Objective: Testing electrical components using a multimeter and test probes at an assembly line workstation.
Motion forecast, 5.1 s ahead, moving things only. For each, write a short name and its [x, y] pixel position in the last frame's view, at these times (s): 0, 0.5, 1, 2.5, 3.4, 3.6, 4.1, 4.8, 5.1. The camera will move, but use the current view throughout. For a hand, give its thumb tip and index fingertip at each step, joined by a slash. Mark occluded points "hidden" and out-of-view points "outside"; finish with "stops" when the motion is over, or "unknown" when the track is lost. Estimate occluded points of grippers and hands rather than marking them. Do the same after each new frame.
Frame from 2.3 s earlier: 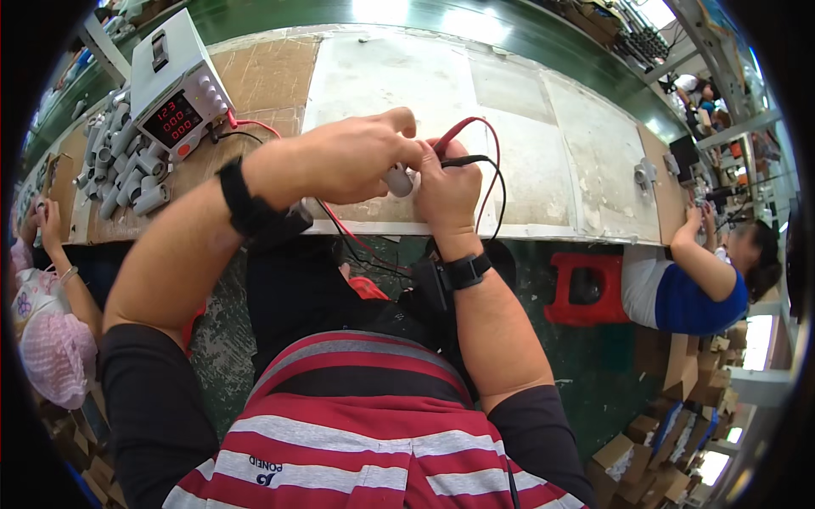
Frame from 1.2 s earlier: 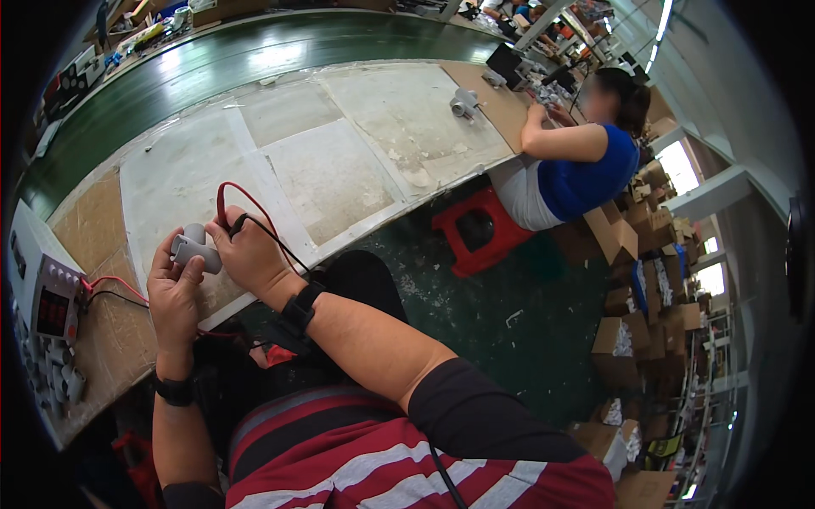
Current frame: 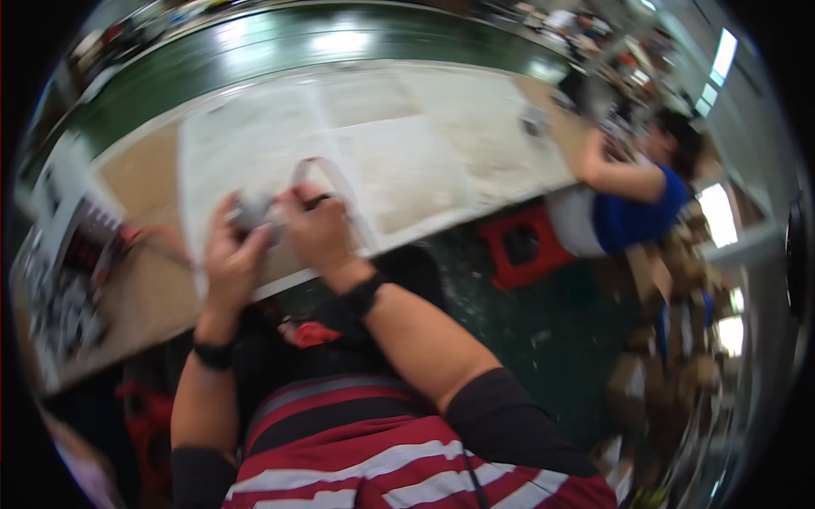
red and black test probes: [306, 200] [359, 190] [377, 191] [464, 289] [484, 274] [458, 271] [442, 251] [354, 196] [346, 204]
gray T-shaped plastic component: [255, 214] [170, 281] hidden hidden hidden hidden hidden hidden hidden
gray T-shaped plastic component: [530, 125] [530, 125] [530, 125] [530, 125] [492, 126] [353, 124] [271, 193] [281, 233] [286, 231]
gray T-shaped plastic component: [535, 116] [535, 116] [535, 116] [535, 116] [500, 122] [357, 115] [291, 157] stops
left hand: [264, 228]/[245, 194] [190, 287]/[138, 270] [68, 326]/[68, 348] [540, 151]/[545, 125] [491, 139]/[499, 125] [353, 146]/[363, 122] [270, 206]/[274, 164] [272, 200]/[267, 210] [289, 193]/[271, 207]
right hand: [286, 196]/[283, 199] [344, 175]/[340, 178] [358, 178]/[352, 181] [446, 294]/[447, 295] [470, 271]/[466, 274] [436, 268]/[430, 270] [426, 237]/[419, 237] [329, 189]/[324, 192] [316, 198]/[315, 202]

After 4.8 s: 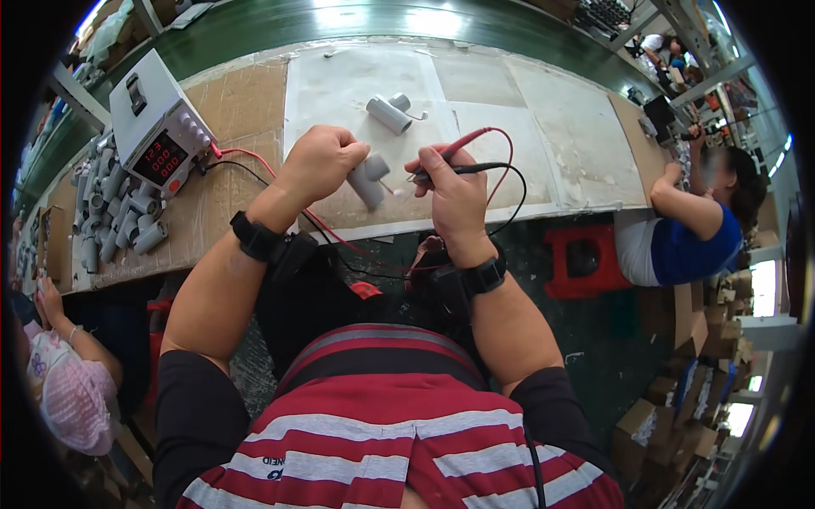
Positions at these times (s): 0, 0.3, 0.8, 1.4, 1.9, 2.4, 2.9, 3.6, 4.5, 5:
red and black test probes: [450, 160] [440, 166] [431, 170] [418, 175] [408, 174] [403, 169] [402, 162] [403, 177] [405, 181] [425, 180]
gray T-shaped plastic component: [368, 182] [376, 180] [378, 184] [364, 185] [356, 183] [354, 180] [352, 180] [355, 185] [363, 178] [376, 175]
left hand: [366, 149]/[358, 159] [388, 145]/[364, 155] [393, 148]/[366, 159] [345, 156]/[341, 175] [332, 150]/[331, 172] [333, 151]/[333, 168] [331, 152]/[329, 170] [333, 160]/[334, 167] [356, 199]/[354, 150] [373, 202]/[380, 163]
right hand: [427, 149]/[420, 152] [412, 155]/[409, 159] [406, 160]/[404, 164] [398, 164]/[400, 169] [391, 162]/[397, 168] [388, 161]/[396, 169] [388, 160]/[396, 166] [388, 170]/[394, 170] [393, 169]/[399, 165] [405, 166]/[409, 173]

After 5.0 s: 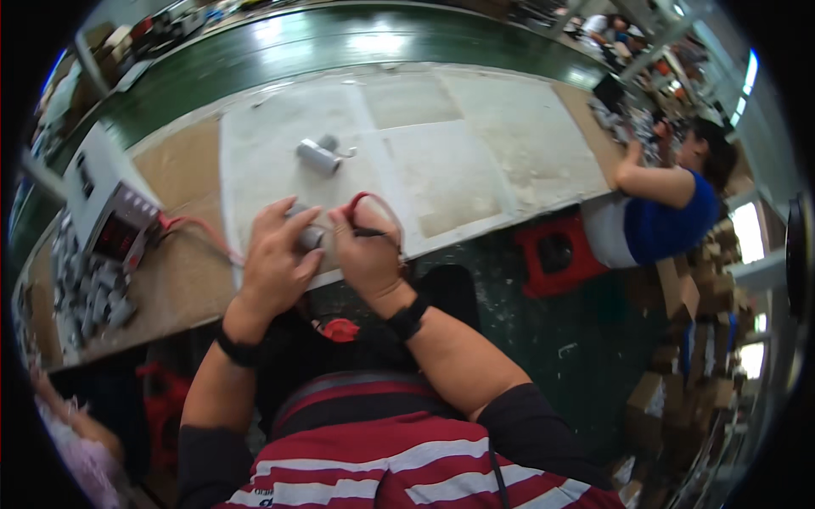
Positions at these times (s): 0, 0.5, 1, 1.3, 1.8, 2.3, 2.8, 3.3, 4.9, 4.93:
red and black test probes: [355, 221] [375, 218] [405, 211] [374, 206] [369, 205] [373, 215] [367, 210] [370, 211] [343, 225] [344, 223]
gray T-shaped plastic component: [304, 229] [261, 221] [224, 214] stops
gray T-shaped plastic component: [320, 155] [320, 155] [323, 187] [316, 216] [318, 219] [313, 227] [312, 231] hidden [295, 243] [296, 242]
left hand: [311, 254]/[309, 214] [293, 168]/[277, 144] [340, 198]/[322, 167] [335, 226]/[318, 192] [339, 227]/[320, 193] [332, 232]/[312, 199] [333, 246]/[318, 207] unknown
right hand: [332, 213]/[338, 219] [350, 205]/[348, 206] [380, 194]/[373, 198] [352, 196]/[350, 201] [345, 197]/[346, 204] [347, 206]/[348, 207] [343, 206]/[343, 209] [343, 205]/[344, 211] [331, 218]/[338, 225] [330, 218]/[338, 225]

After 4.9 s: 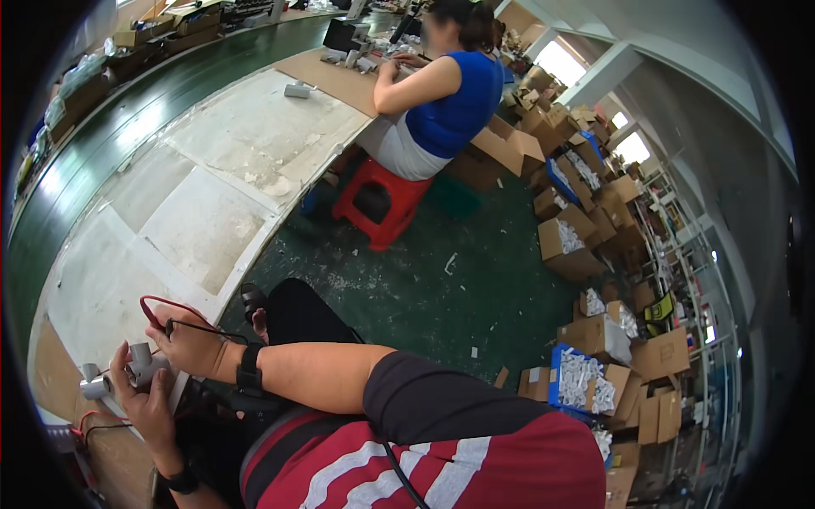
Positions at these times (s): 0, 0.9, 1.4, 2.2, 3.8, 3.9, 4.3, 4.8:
red and black test probes: [162, 324] [161, 325] [168, 335] [188, 296] [183, 296] [187, 293] [196, 363] [206, 353]
gray T-shaped plastic component: [146, 365] [147, 364] [149, 371] [125, 408] hidden hidden hidden hidden
left hand: [155, 374]/[125, 344] [155, 374]/[125, 344] [157, 381]/[128, 351] [102, 387]/[94, 378] unknown
right hand: [150, 329]/[159, 329] [151, 329]/[160, 329] [151, 338]/[160, 341] [168, 298]/[170, 302] [165, 301]/[166, 310] [167, 298]/[168, 306] [177, 381]/[176, 380] [184, 374]/[181, 375]

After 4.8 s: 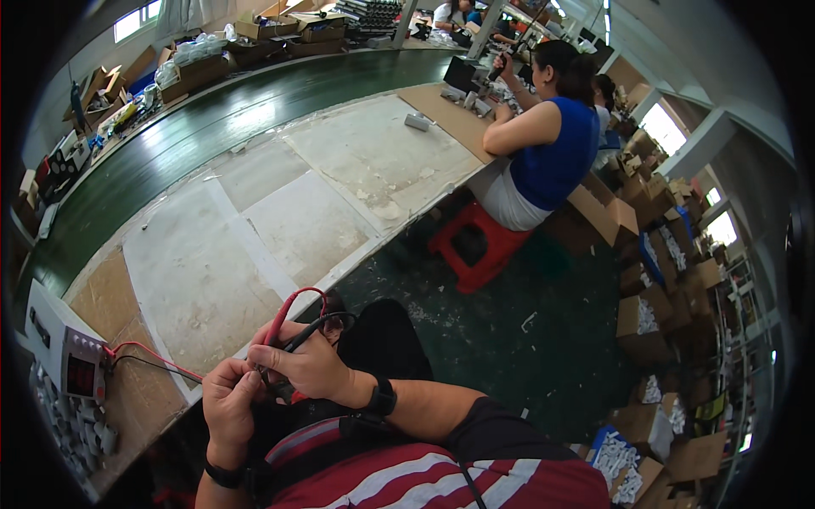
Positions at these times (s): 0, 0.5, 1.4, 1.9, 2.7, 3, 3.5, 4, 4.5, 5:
red and black test probes: [281, 340] [270, 348] [267, 347] [268, 348] [367, 248] [377, 207] [367, 213] [362, 212] [363, 280] [486, 248]
left hand: [253, 371]/[256, 376] [240, 375]/[241, 381] [239, 373]/[240, 379] [240, 377]/[243, 382] [231, 379]/[230, 380] [246, 391]/[243, 388] [241, 378]/[238, 374] [248, 370]/[244, 366] [267, 304]/[263, 302] [353, 269]/[358, 253]
right hand: [254, 350]/[249, 350] [248, 358]/[241, 356] [245, 355]/[242, 352] [247, 353]/[242, 356] [354, 238]/[348, 240] [360, 203]/[359, 201] [348, 211]/[349, 207] [344, 214]/[344, 210] [348, 291]/[341, 296] [482, 255]/[466, 252]

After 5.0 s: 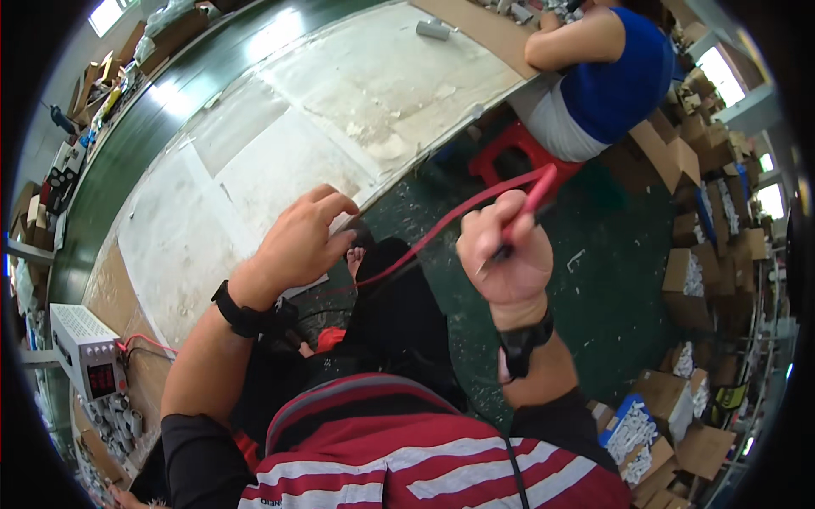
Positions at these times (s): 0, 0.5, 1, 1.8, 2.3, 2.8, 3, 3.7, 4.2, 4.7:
red and black test probes: [516, 227] [415, 154] [413, 172] [346, 189] [263, 243] [246, 248] [246, 249] [240, 253] stops
gray T-shaped plastic component: [433, 29] [433, 29] [443, 32] [190, 272] [194, 302] stops
left hand: [344, 230]/[350, 209] [382, 68]/[391, 46] [437, 44]/[445, 27] [191, 283]/[179, 255] [211, 297]/[193, 274] [211, 296]/[194, 274] [212, 297]/[195, 273] [207, 297]/[192, 274] stops
right hand: [508, 237]/[483, 230] [387, 139]/[385, 134] [382, 155]/[375, 150] [329, 174]/[328, 171] [240, 243]/[242, 244] [220, 257]/[230, 255] [220, 259]/[230, 256] stops

